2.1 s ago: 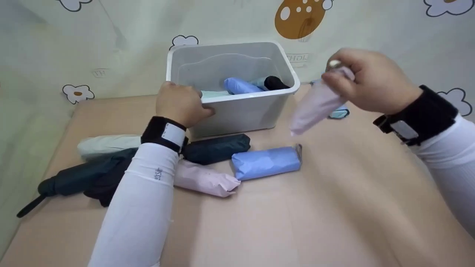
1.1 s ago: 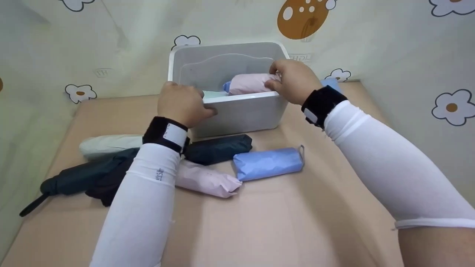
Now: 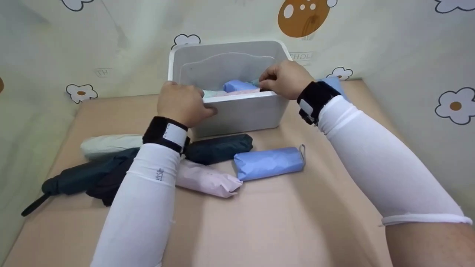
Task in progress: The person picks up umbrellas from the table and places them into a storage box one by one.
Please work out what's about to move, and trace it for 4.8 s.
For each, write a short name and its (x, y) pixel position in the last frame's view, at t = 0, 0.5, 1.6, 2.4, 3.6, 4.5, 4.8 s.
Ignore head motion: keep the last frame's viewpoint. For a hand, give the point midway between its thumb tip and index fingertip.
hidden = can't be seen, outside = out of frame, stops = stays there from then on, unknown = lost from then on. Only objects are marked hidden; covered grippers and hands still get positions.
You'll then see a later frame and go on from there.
pale pink folded umbrella: (243, 91) hidden (231, 92) stops
periwinkle blue folded umbrella: (269, 163) (269, 163) (268, 163) (271, 164) (276, 170) (282, 167) (282, 164)
right hand: (257, 86) (258, 85) (242, 176) (238, 179) (247, 187) (256, 172) (271, 168)

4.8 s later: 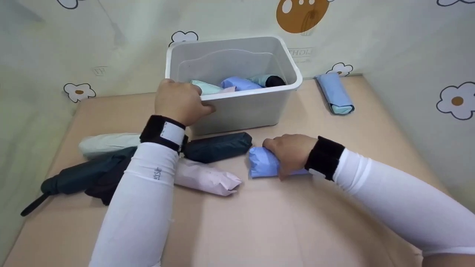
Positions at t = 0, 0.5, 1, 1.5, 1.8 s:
periwinkle blue folded umbrella: (282, 162) (283, 159) (275, 148) (258, 81) hidden
right hand: (271, 166) (297, 159) (285, 140) (274, 86) unknown

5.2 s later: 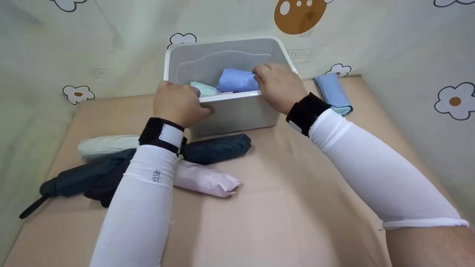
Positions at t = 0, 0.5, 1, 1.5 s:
right hand: (253, 77) (248, 91) (255, 99) unknown

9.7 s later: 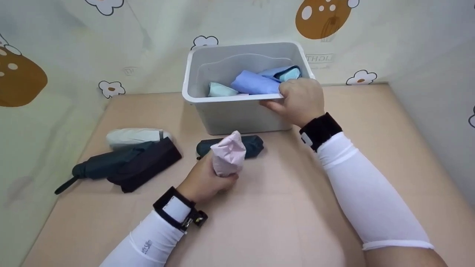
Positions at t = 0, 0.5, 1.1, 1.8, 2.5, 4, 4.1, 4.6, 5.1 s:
pink umbrella with cream handle: (227, 157) (236, 144) (205, 58) (217, 67) (229, 77) (221, 86) stops
left hand: (231, 165) (229, 156) (203, 60) (224, 72) (229, 82) (238, 132) (239, 140) (235, 156) (237, 155)

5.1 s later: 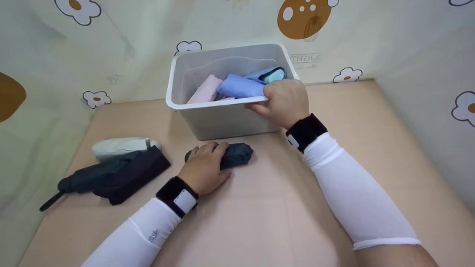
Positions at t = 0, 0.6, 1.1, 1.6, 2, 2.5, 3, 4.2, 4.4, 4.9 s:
compact dark teal umbrella: (220, 156) (219, 158) (220, 162) (219, 165) (220, 157) (217, 145) (216, 128) (209, 86) stops
left hand: (227, 160) (225, 159) (224, 160) (224, 166) (225, 159) (223, 147) (223, 129) (213, 89) stops

